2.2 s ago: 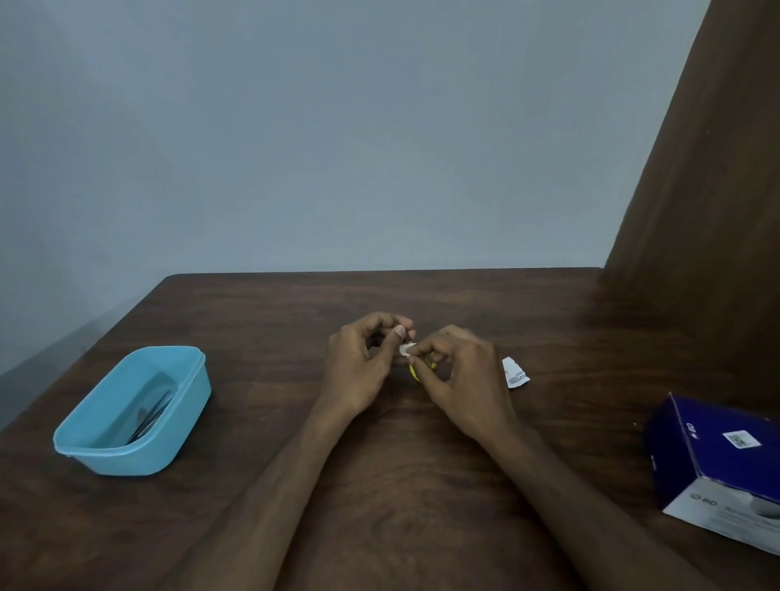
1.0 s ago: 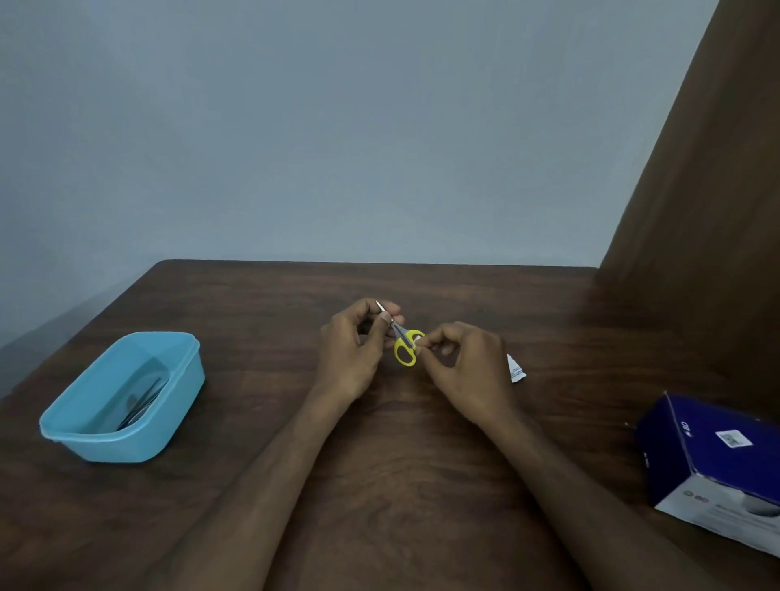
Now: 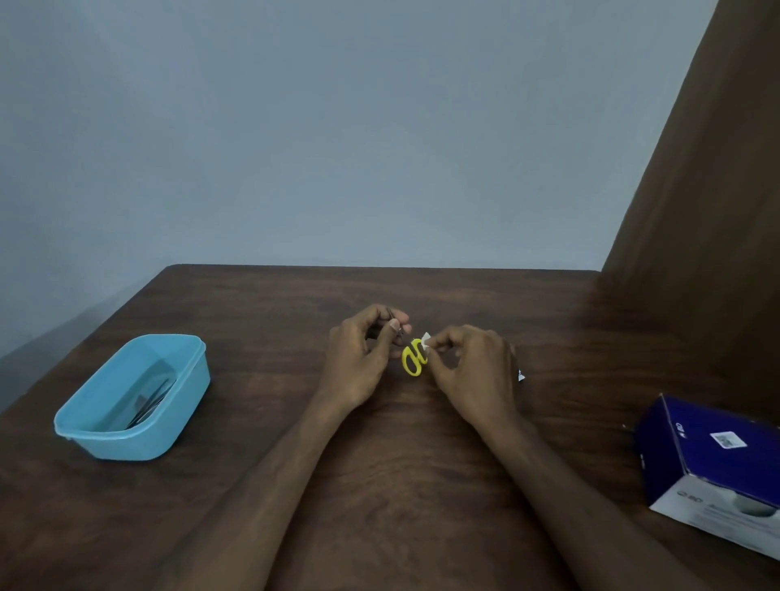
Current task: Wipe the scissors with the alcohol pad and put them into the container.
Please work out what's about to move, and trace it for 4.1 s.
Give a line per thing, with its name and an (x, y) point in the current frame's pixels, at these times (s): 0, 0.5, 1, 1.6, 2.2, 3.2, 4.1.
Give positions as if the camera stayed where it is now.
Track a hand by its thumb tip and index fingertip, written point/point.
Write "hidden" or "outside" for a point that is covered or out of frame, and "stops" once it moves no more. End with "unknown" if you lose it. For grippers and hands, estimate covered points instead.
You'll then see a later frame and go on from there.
small yellow-handled scissors: (411, 347) (409, 345) (408, 345) (407, 343) (406, 342) (392, 321) (394, 342)
small white alcohol pad: (425, 340) (421, 355) (420, 344) (416, 335) (420, 338) (412, 348) (406, 357)
left hand: (390, 323)/(403, 324) (389, 320)/(400, 323) (390, 321)/(399, 322) (389, 321)/(398, 321) (390, 319)/(400, 317) (366, 299)/(376, 299) (384, 318)/(387, 320)
right hand: (427, 349)/(429, 347) (423, 354)/(425, 352) (422, 347)/(431, 351) (423, 345)/(431, 349) (429, 342)/(437, 346) (419, 353)/(415, 348) (403, 353)/(406, 360)

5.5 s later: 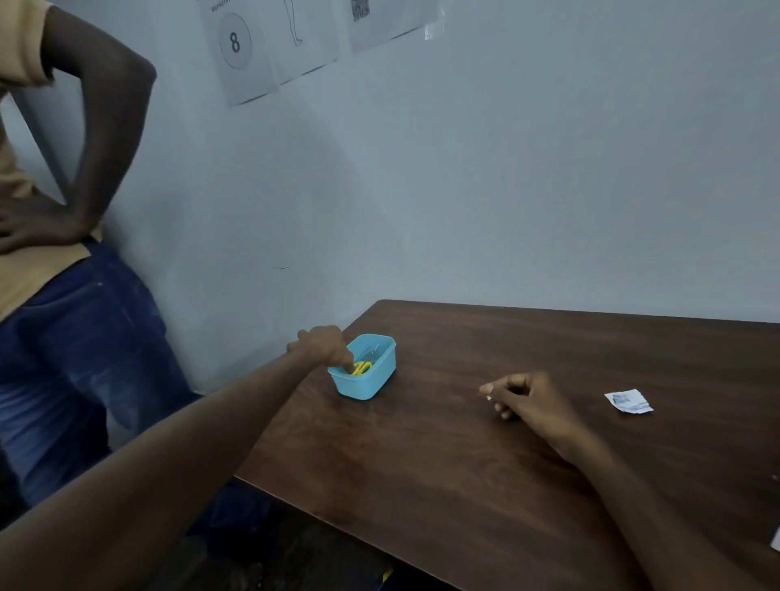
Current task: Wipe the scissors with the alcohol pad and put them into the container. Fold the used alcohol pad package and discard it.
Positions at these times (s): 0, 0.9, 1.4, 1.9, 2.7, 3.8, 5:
small white alcohol pad: (489, 397) (524, 368) (593, 344) (594, 346) hidden hidden hidden
torn white alcohol pad package: (629, 401) (629, 401) (608, 392) (590, 384) (516, 365) (519, 377) (522, 378)
left hand: (356, 372)/(335, 358) (482, 346)/(483, 344) (598, 382)/(583, 373) (592, 378)/(574, 380) (514, 362)/(513, 369) (518, 371)/(519, 381) (518, 370)/(520, 378)
right hand: (486, 390)/(483, 394) (529, 369)/(523, 365) (604, 338)/(596, 344) (602, 347)/(599, 338) (564, 365)/(540, 360) (533, 374)/(530, 372) (532, 380)/(530, 374)

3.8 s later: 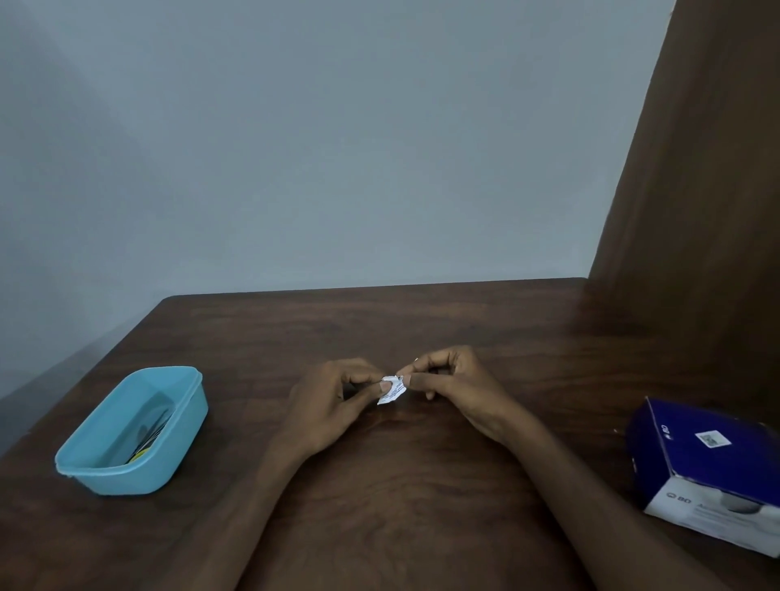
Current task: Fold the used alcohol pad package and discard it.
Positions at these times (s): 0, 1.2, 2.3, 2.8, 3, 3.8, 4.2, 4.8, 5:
small white alcohol pad: hidden hidden hidden (416, 354) (411, 354) (408, 353) (399, 367) stops
torn white alcohol pad package: (391, 389) (395, 389) (392, 392) (388, 379) (374, 364) (375, 366) (379, 373) (384, 375) (385, 373)
left hand: (387, 379)/(390, 391) (387, 378)/(390, 388) (406, 402)/(412, 363) (398, 391)/(401, 368) (384, 379)/(387, 348) (385, 378)/(390, 350) (386, 383)/(389, 351) (393, 387)/(398, 350) (388, 386)/(395, 347)
right hand: (404, 378)/(400, 377) (405, 388)/(402, 380) (401, 390)/(403, 388) (400, 374)/(402, 370) (419, 354)/(406, 344) (412, 354)/(412, 356) (399, 373)/(397, 374) (391, 366)/(391, 388) (388, 375)/(397, 367)

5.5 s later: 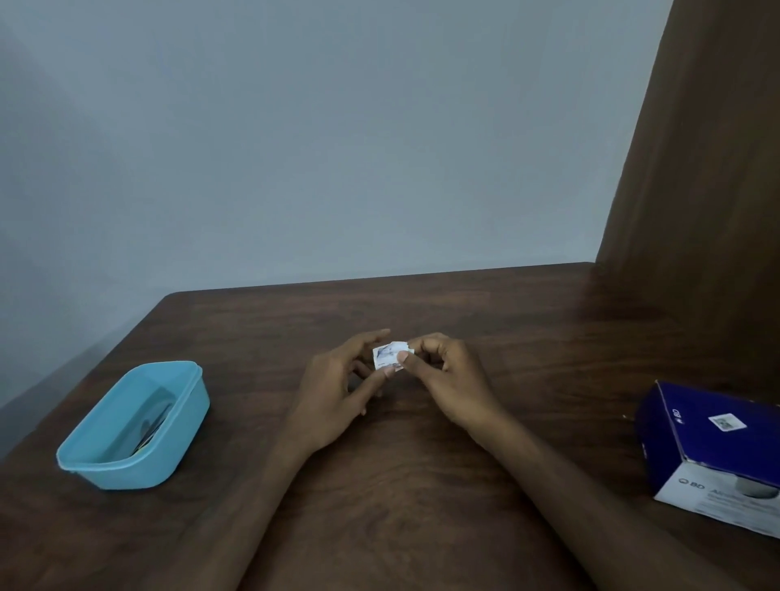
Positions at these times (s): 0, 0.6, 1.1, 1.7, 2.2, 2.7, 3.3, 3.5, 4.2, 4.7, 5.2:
left hand: (388, 366)/(389, 333) (376, 357)/(383, 351) (376, 355)/(382, 351) (380, 356)/(384, 352) (383, 361)/(384, 355) (374, 361)/(383, 365) (388, 368)/(387, 364) (387, 365)/(386, 359) (386, 361)/(385, 346) stops
right hand: (399, 354)/(399, 364) (392, 362)/(400, 365) (390, 358)/(393, 363) (390, 363)/(406, 349) (401, 362)/(402, 361) (410, 355)/(399, 363) (398, 351)/(407, 333) (398, 348)/(415, 344) (389, 373)/(394, 345) (385, 369)/(393, 346) (392, 364)/(396, 353)

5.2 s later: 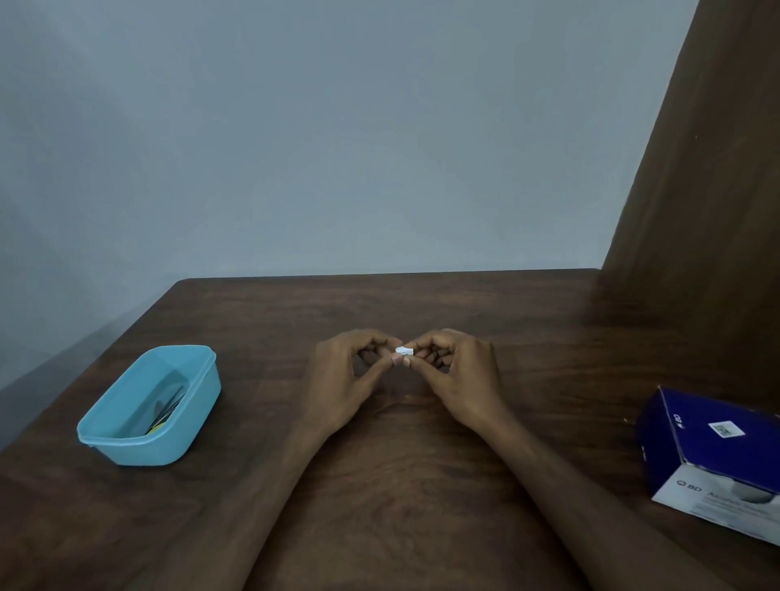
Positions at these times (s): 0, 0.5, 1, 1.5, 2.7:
torn white alcohol pad package: (405, 352) (409, 356) (411, 371) (497, 527) outside
left hand: (398, 357)/(398, 345) (398, 360)/(393, 354) (385, 369)/(377, 342) (428, 485)/(403, 444) outside
right hand: (401, 359)/(405, 349) (406, 362)/(406, 355) (417, 381)/(411, 372) (508, 533)/(511, 522) outside

